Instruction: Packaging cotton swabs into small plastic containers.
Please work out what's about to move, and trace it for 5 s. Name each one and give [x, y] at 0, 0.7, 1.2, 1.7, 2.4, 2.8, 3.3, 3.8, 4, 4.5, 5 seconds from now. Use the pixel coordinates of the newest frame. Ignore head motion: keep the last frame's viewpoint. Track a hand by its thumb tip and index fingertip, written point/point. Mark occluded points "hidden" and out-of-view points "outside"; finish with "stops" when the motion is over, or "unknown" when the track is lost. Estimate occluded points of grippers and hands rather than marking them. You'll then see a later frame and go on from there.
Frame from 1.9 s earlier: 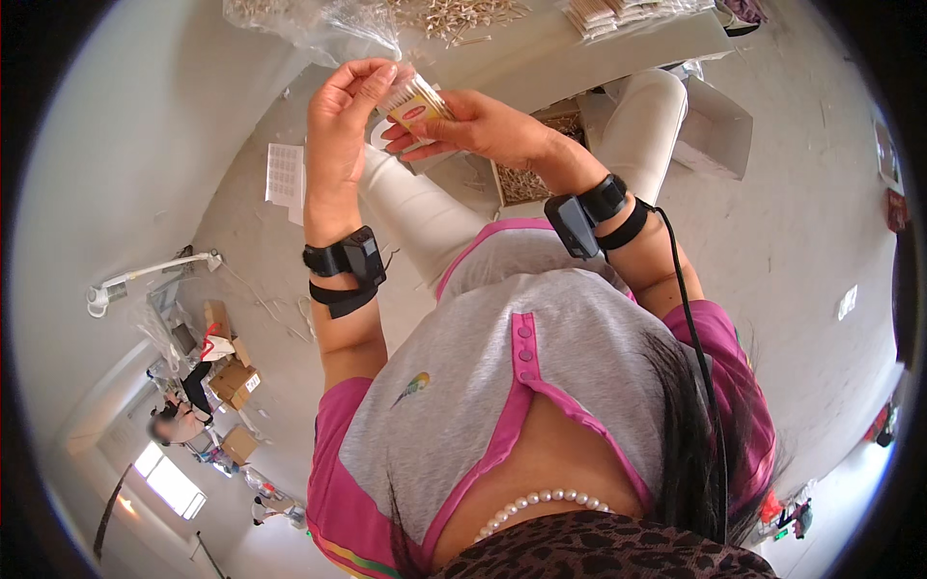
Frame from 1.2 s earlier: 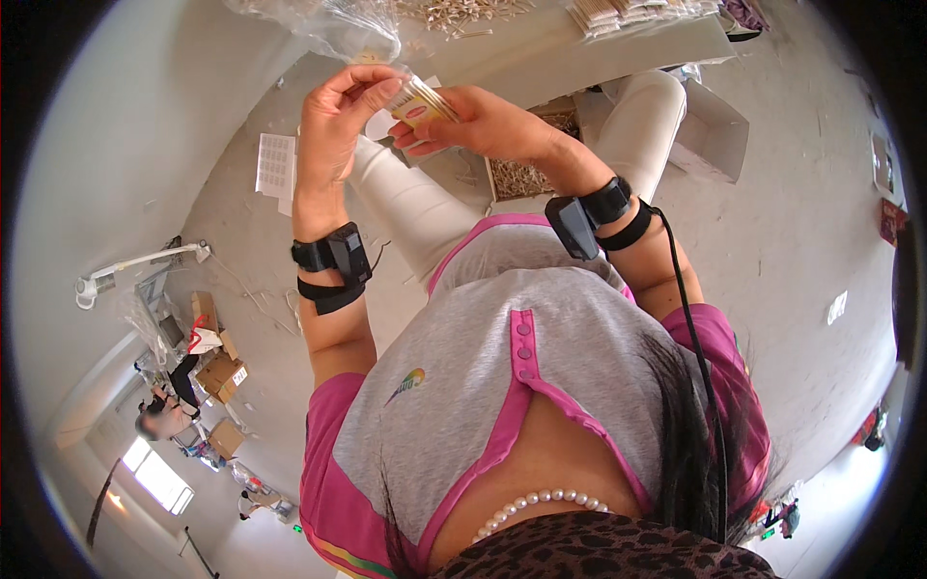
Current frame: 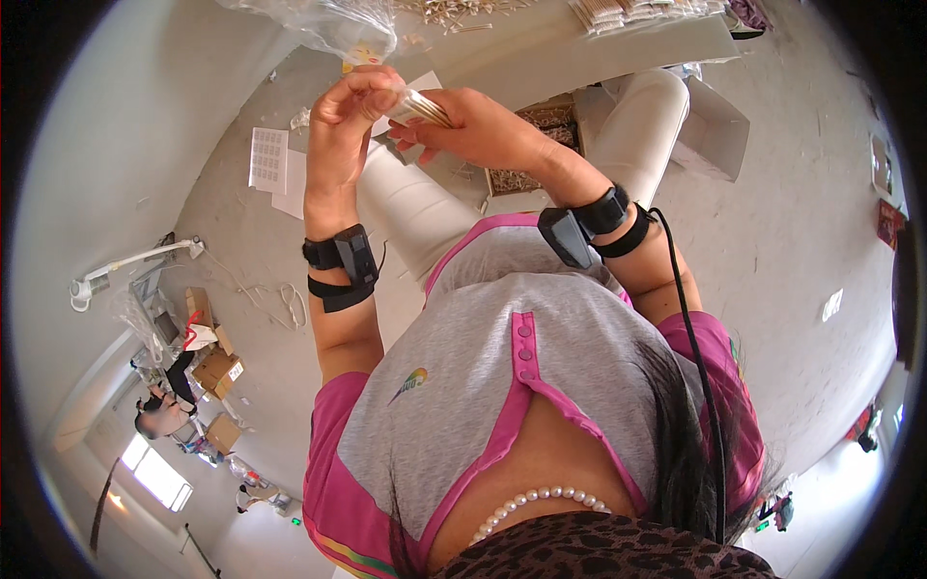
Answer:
left hand: [387, 97]/[387, 85] [417, 113]/[385, 87] [409, 112]/[379, 93] [395, 102]/[381, 96] [390, 107]/[374, 103] [394, 108]/[374, 95] [401, 116]/[384, 105] [419, 124]/[402, 100] [411, 118]/[397, 99] stops
right hand: [406, 130]/[393, 125] [423, 119]/[430, 110] [426, 121]/[430, 108] [419, 130]/[415, 125] [415, 127]/[407, 132] [417, 132]/[411, 133] [418, 137]/[412, 136] [417, 139]/[419, 136] [414, 135]/[424, 129] [415, 137]/[428, 131] [416, 132]/[431, 124]

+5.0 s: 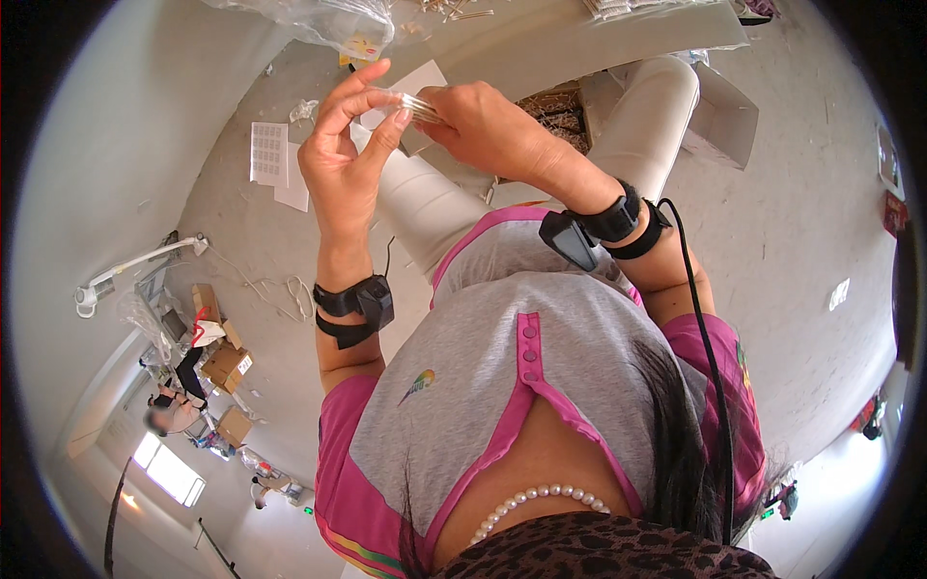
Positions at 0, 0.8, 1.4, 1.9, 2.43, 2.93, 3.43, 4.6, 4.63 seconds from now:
small plastic packet of cotton swabs with yellow label: [422, 110] [414, 131] [411, 121] [406, 122] [406, 123] [410, 133] [409, 141] [431, 116] [432, 116]
left hand: [407, 115]/[394, 98] [395, 136]/[385, 121] [394, 113]/[391, 90] [393, 118]/[387, 95] [391, 133]/[375, 108] [393, 144]/[380, 115] [396, 153]/[381, 133] [419, 90]/[435, 83] [423, 89]/[439, 81]
right hand: [418, 126]/[434, 117] [406, 159]/[404, 165] [396, 152]/[391, 157] [400, 149]/[404, 149] [400, 152]/[402, 152] [401, 161]/[397, 165] [396, 170]/[400, 173] [419, 143]/[402, 153] [421, 141]/[403, 151]

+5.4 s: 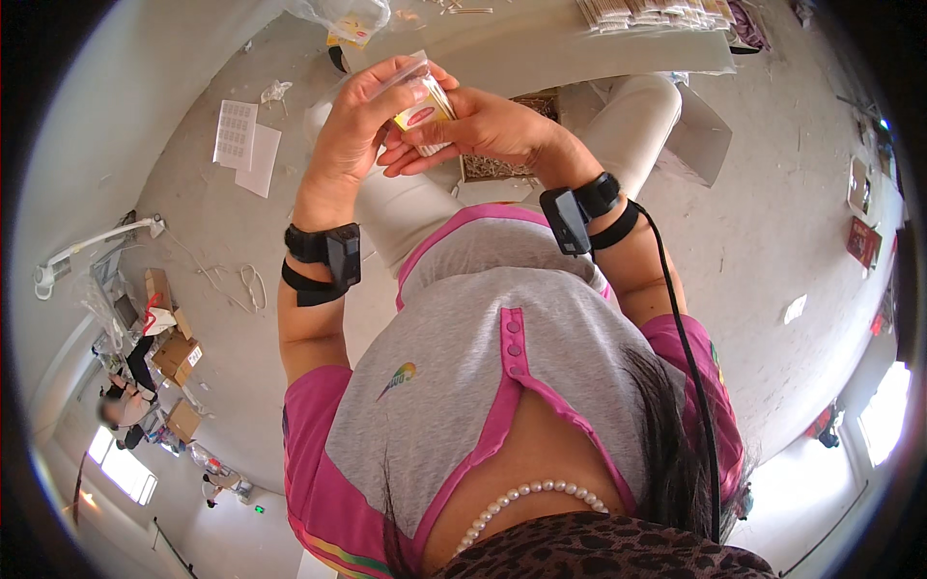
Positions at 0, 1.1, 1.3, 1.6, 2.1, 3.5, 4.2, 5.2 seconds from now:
small plastic packet of cotton swabs with yellow label: [423, 111] [415, 115] [415, 113] [414, 110] [415, 109] [429, 93] [457, 68] [462, 68]
left hand: [416, 82]/[439, 75] [410, 89]/[430, 79] [410, 86]/[430, 80] [413, 84]/[428, 82] [413, 80]/[426, 84] [425, 60]/[443, 60] [451, 60]/[466, 53] [460, 74]/[458, 54]
right hand: [412, 132]/[388, 138] [403, 138]/[383, 145] [402, 138]/[383, 143] [400, 136]/[381, 139] [399, 137]/[383, 138] [416, 114]/[396, 128] [444, 88]/[424, 94] [475, 72]/[474, 54]

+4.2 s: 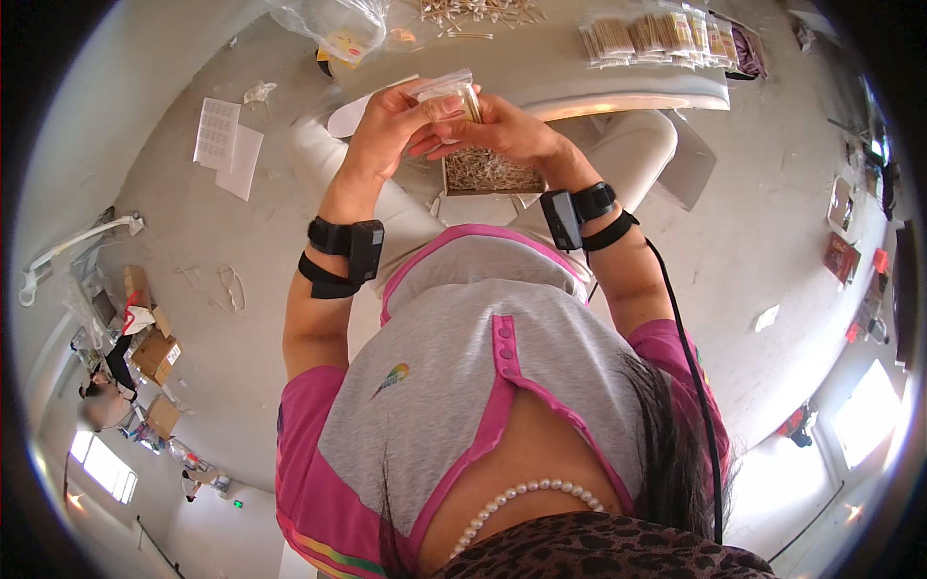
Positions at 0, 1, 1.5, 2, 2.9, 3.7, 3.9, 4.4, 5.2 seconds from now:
small plastic packet of cotton swabs with yellow label: [455, 106] [456, 92] [455, 95] [455, 96] [463, 88] stops
left hand: [450, 99]/[465, 88] [454, 98]/[453, 77] [455, 101]/[458, 82] [455, 101]/[458, 81] [460, 95]/[460, 75] [460, 96]/[462, 81] [460, 90]/[463, 79] [462, 88]/[466, 79] [461, 71]/[459, 69]
right hand: [441, 127]/[419, 129] [470, 97]/[469, 78] [472, 101]/[470, 85] [469, 101]/[466, 84] [475, 94]/[474, 74] [478, 93]/[473, 78] [478, 90]/[474, 80] [479, 89]/[477, 84] [481, 66]/[482, 64]

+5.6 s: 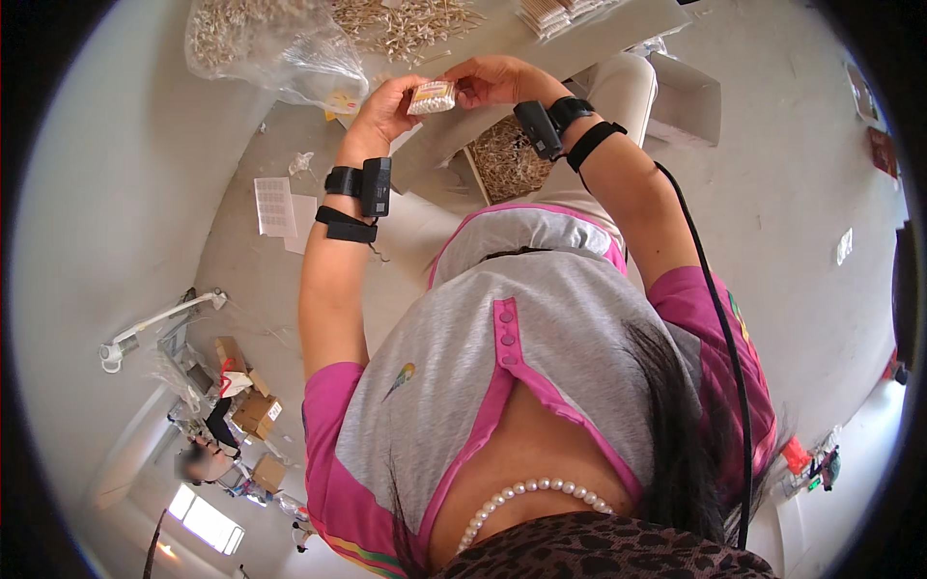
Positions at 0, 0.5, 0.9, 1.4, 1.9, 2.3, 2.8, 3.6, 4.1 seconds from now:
small plastic packet of cotton swabs with yellow label: [432, 97] [422, 90] [423, 66] [421, 65] [460, 80] [462, 93] [462, 103] stops
left hand: [424, 77]/[429, 82] [412, 72]/[416, 76] [409, 46]/[416, 48] [395, 36]/[403, 38] [437, 55]/[441, 56] [454, 88]/[454, 82] [456, 102]/[454, 95] [461, 99]/[464, 96] [453, 104]/[458, 100]
right hand: [438, 78]/[438, 83] [426, 70]/[427, 80] outside [511, 18]/[506, 23] [460, 53]/[457, 60] [464, 82]/[461, 78] [464, 97]/[459, 91] [473, 95]/[468, 96] [472, 101]/[465, 100]

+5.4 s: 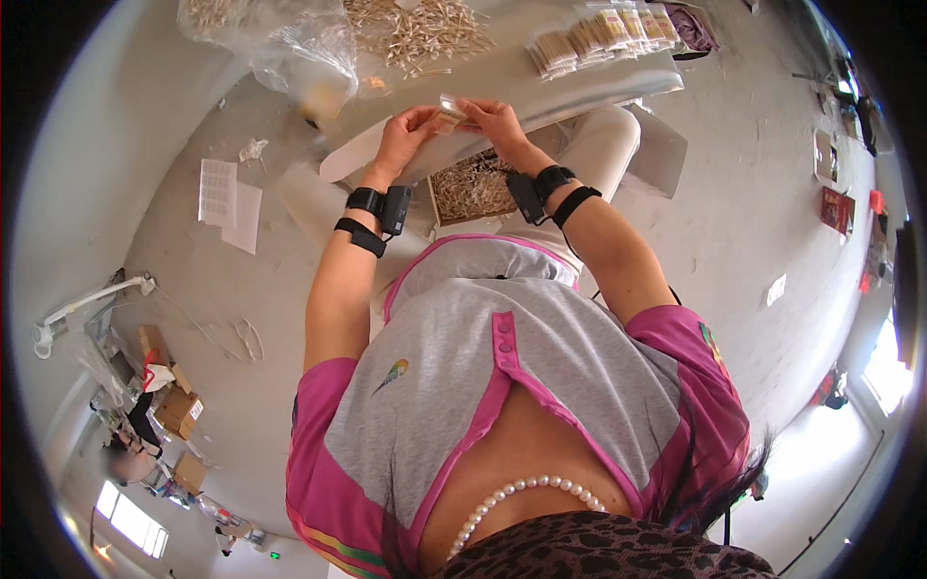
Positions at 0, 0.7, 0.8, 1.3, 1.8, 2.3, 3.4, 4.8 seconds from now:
left hand: [438, 119]/[440, 110] [441, 101]/[440, 98] [436, 97]/[434, 94] [431, 82]/[404, 54] [425, 93]/[400, 69] [433, 83]/[404, 60] stops

